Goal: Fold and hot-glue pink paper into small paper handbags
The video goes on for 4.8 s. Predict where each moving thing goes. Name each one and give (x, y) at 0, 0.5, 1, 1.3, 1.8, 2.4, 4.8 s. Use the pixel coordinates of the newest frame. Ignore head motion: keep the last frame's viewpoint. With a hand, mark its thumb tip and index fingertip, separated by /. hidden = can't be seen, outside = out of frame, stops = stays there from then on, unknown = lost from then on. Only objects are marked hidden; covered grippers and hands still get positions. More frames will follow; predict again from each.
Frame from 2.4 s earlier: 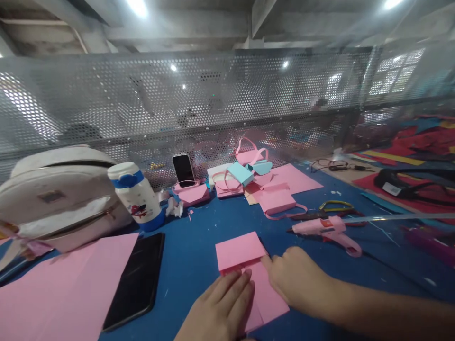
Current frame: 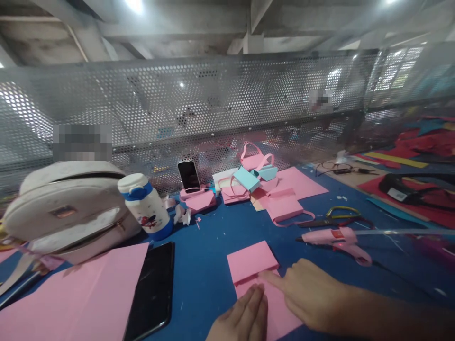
folded pink paper: (263, 289) (264, 288) (264, 294) (261, 299) (266, 314) (274, 304) (265, 287)
left hand: (264, 328)/(265, 298) (262, 330)/(265, 299) (256, 321)/(259, 306) (230, 269)/(236, 282) (228, 255)/(237, 238) (243, 292)/(251, 282) unknown
right hand: (289, 297)/(264, 281) (295, 293)/(263, 281) (303, 288)/(283, 293) (278, 266)/(256, 250) (268, 278)/(270, 273) (264, 273)/(272, 273) (264, 274)/(256, 278)

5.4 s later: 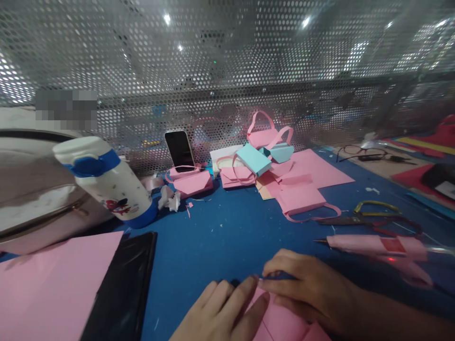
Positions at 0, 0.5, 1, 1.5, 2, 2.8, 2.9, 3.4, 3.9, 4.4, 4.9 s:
folded pink paper: (279, 324) (288, 336) outside outside outside outside outside (268, 329) (261, 325) (262, 333) (264, 332)
left hand: outside/(265, 294) outside/(267, 296) (246, 317)/(231, 297) (237, 305)/(234, 282) (227, 290)/(229, 289) (237, 325)/(246, 304) (235, 323)/(247, 295) outside/(248, 301) (229, 286)/(237, 283) (233, 288)/(234, 297) (231, 324)/(241, 295)
right hand: (274, 296)/(257, 293) (280, 298)/(281, 293) (267, 289)/(274, 286) (272, 302)/(286, 310) (268, 305)/(246, 288) (270, 301)/(251, 290) (272, 296)/(255, 288) (271, 289)/(244, 288) (271, 292)/(242, 291) (273, 290)/(236, 274) (272, 287)/(267, 295)

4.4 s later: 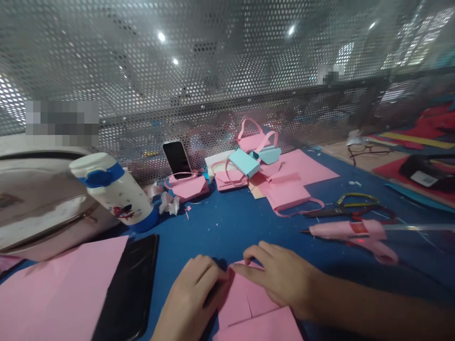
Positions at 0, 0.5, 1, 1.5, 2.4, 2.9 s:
folded pink paper: (252, 313) (252, 309) (248, 299) (250, 308) (251, 315) (251, 319)
left hand: (225, 275)/(227, 284) (222, 301)/(233, 282) (224, 286)/(228, 279) (224, 291)/(231, 275) (222, 283)/(227, 278) (225, 289)/(227, 281)
right hand: (264, 279)/(230, 266) (259, 272)/(255, 280) (256, 280)/(244, 279) (251, 302)/(230, 267) (253, 294)/(229, 268) (252, 291)/(228, 265)

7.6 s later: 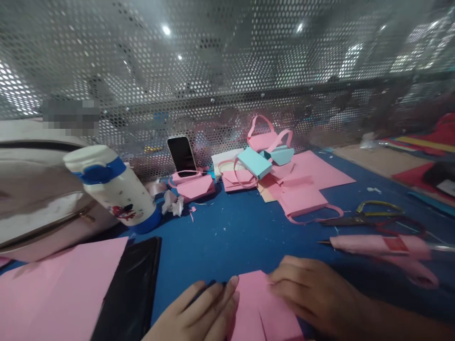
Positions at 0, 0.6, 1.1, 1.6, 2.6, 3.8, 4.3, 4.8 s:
folded pink paper: (262, 314) outside (270, 339) (263, 312) (268, 332) outside outside outside
left hand: (227, 327)/(241, 298) outside/(240, 328) (219, 329)/(248, 302) (236, 335)/(248, 292) (229, 338)/(242, 320) (273, 319)/(266, 277) (275, 308)/(265, 311) (263, 301)/(259, 301)
right hand: (284, 292)/(268, 297) (285, 295)/(272, 302) (285, 299)/(271, 304) (283, 294)/(270, 304) (284, 291)/(272, 300) (285, 298)/(291, 290) (285, 298)/(279, 285) (278, 289)/(282, 297)

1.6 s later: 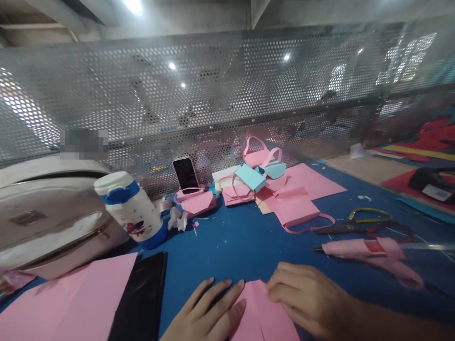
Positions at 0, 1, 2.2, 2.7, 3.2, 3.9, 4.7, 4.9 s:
folded pink paper: (262, 318) (267, 336) outside outside outside outside stops
left hand: outside/(248, 300) (230, 339)/(242, 325) (267, 318)/(262, 281) (268, 308)/(262, 314) (259, 303)/(257, 306) (259, 300)/(261, 302) (262, 304)/(265, 310) (260, 305)/(255, 307)
right hand: (279, 299)/(268, 311) (280, 297)/(270, 307) (276, 296)/(283, 292) (277, 298)/(272, 287) (272, 292)/(277, 301) (274, 300)/(269, 290) (269, 309)/(261, 302) (269, 309)/(262, 305)

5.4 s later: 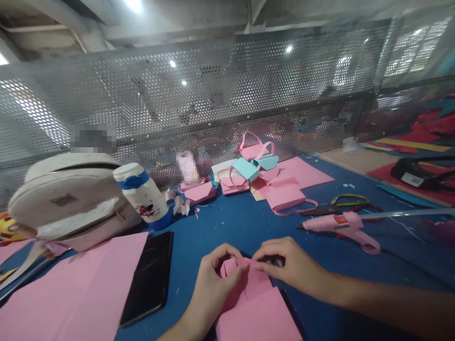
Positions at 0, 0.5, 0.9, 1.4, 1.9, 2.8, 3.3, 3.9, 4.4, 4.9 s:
folded pink paper: (253, 301) (252, 304) (258, 311) (260, 310) (259, 302) (265, 305) (280, 318) (271, 305) (269, 305) (270, 313)
left hand: (246, 262)/(242, 266) (249, 263)/(244, 266) (247, 270)/(253, 273) (249, 268)/(248, 282) (243, 256)/(240, 257) (248, 254)/(245, 265) (268, 282)/(250, 286) (261, 275)/(251, 286) (260, 273)/(250, 287) (263, 280)/(247, 289)
right hand: (251, 266)/(250, 268) (253, 265)/(253, 274) (252, 271)/(257, 281) (255, 273)/(264, 282) (258, 259)/(269, 268) (256, 257)/(255, 258) (252, 270)/(257, 263) (253, 265)/(251, 265) (252, 264)/(258, 274) (252, 273)/(249, 276)

